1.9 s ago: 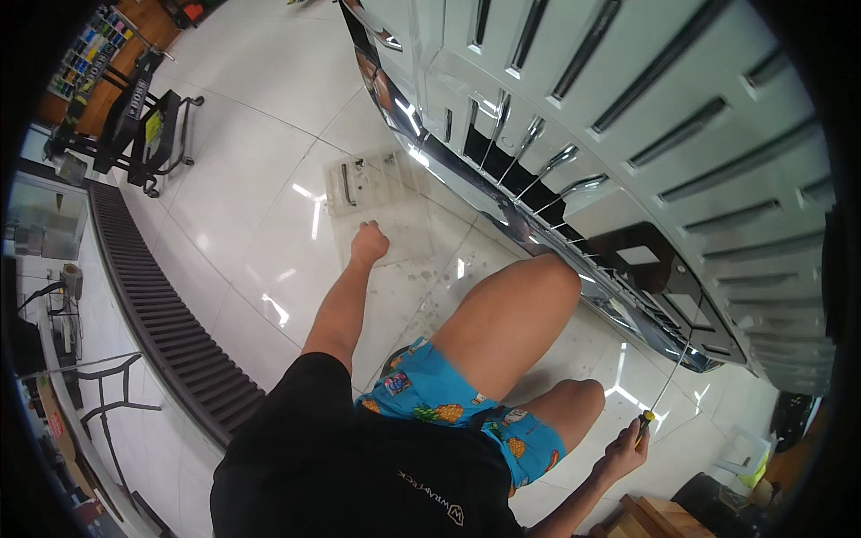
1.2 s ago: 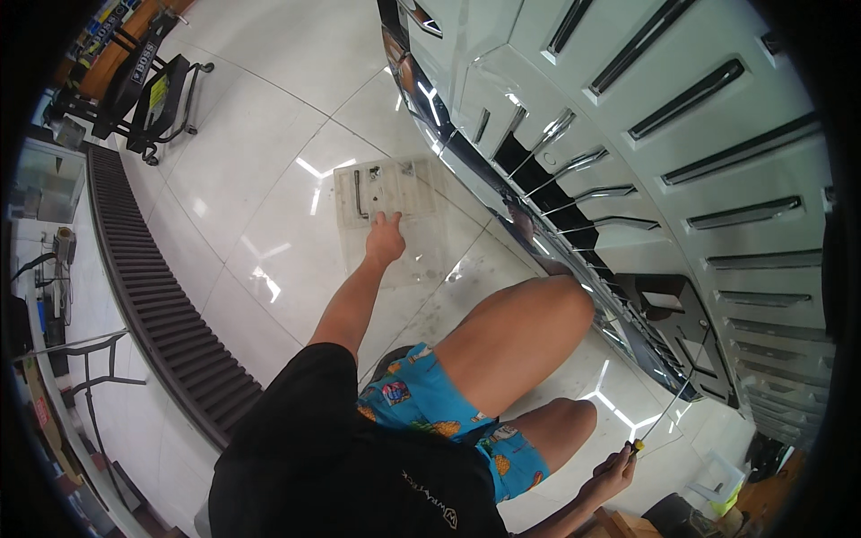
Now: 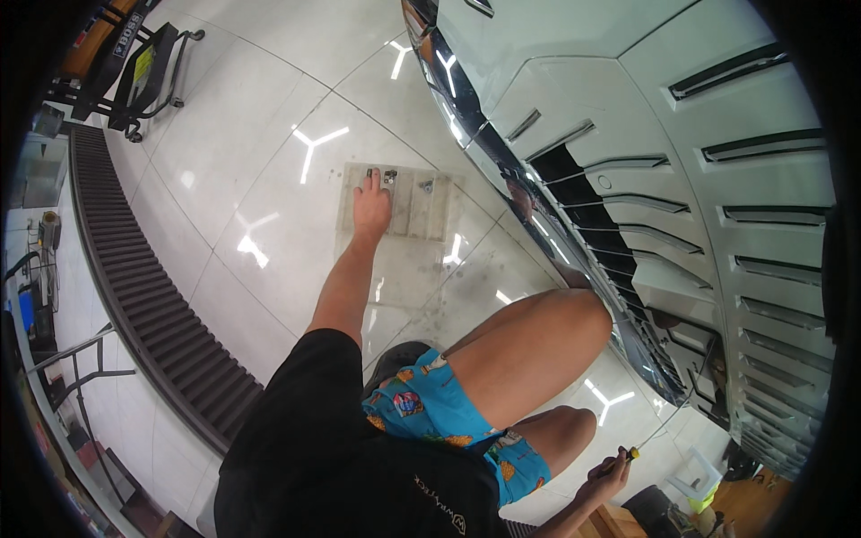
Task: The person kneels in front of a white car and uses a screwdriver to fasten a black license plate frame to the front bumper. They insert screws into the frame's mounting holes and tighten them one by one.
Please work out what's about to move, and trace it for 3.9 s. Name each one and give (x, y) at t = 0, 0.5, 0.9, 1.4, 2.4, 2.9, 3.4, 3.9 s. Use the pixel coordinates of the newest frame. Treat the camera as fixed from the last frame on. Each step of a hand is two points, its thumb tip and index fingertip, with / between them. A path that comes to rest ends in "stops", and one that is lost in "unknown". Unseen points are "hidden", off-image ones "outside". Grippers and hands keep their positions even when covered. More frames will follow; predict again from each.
yellow and black screwdriver: (642, 444) (634, 441) (607, 436) (590, 393) (592, 384) (585, 376) (582, 370) (584, 386)
left hand: (385, 199)/(381, 196) (376, 188)/(374, 179) (369, 197)/(373, 182) (476, 229)/(486, 210) (601, 373)/(606, 361) (595, 364)/(597, 359) (600, 343)/(599, 352) (598, 383)/(591, 399)
right hand: (625, 454)/(620, 448) (613, 450)/(608, 449) (581, 452)/(581, 446) (566, 418)/(562, 410) (566, 409)/(558, 405) (565, 404)/(559, 393) (546, 395)/(563, 385) (573, 408)/(565, 407)

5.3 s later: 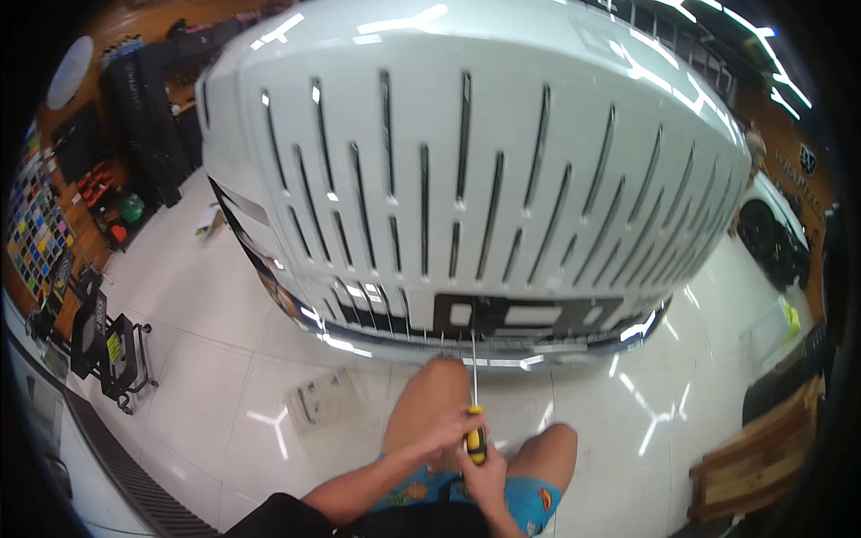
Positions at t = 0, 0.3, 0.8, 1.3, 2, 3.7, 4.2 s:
left hand: (484, 417)/(485, 421) (478, 414)/(486, 415) (485, 412)/(489, 418) (485, 411)/(488, 416) (466, 362)/(474, 379) (473, 353)/(478, 365) (473, 347)/(478, 359)
right hand: (459, 451)/(473, 443) (468, 445)/(460, 446) (471, 444)/(459, 447) (466, 437)/(467, 439) (462, 434)/(454, 428) (456, 440)/(457, 431) (473, 433)/(453, 421)

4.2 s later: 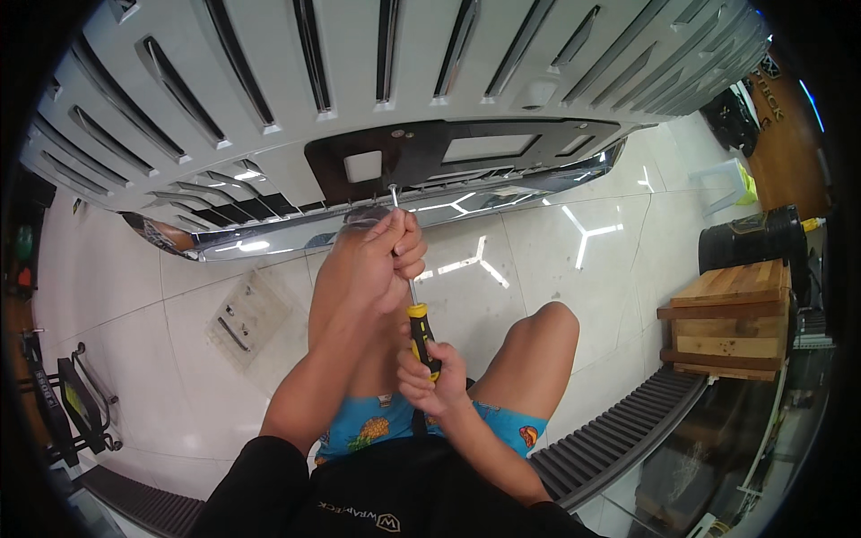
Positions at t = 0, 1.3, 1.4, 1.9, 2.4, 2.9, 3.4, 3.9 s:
left hand: (397, 211)/(409, 229) (401, 194)/(412, 212) (401, 194)/(412, 211) (396, 184)/(410, 203) (391, 186)/(409, 196) (403, 227)/(410, 246) stops
right hand: (432, 340)/(399, 327) (444, 331)/(416, 322) (427, 338)/(417, 329) (440, 331)/(411, 343) (446, 332)/(414, 331) (438, 329)/(417, 324) (443, 327)/(413, 332) (446, 318)/(406, 335)

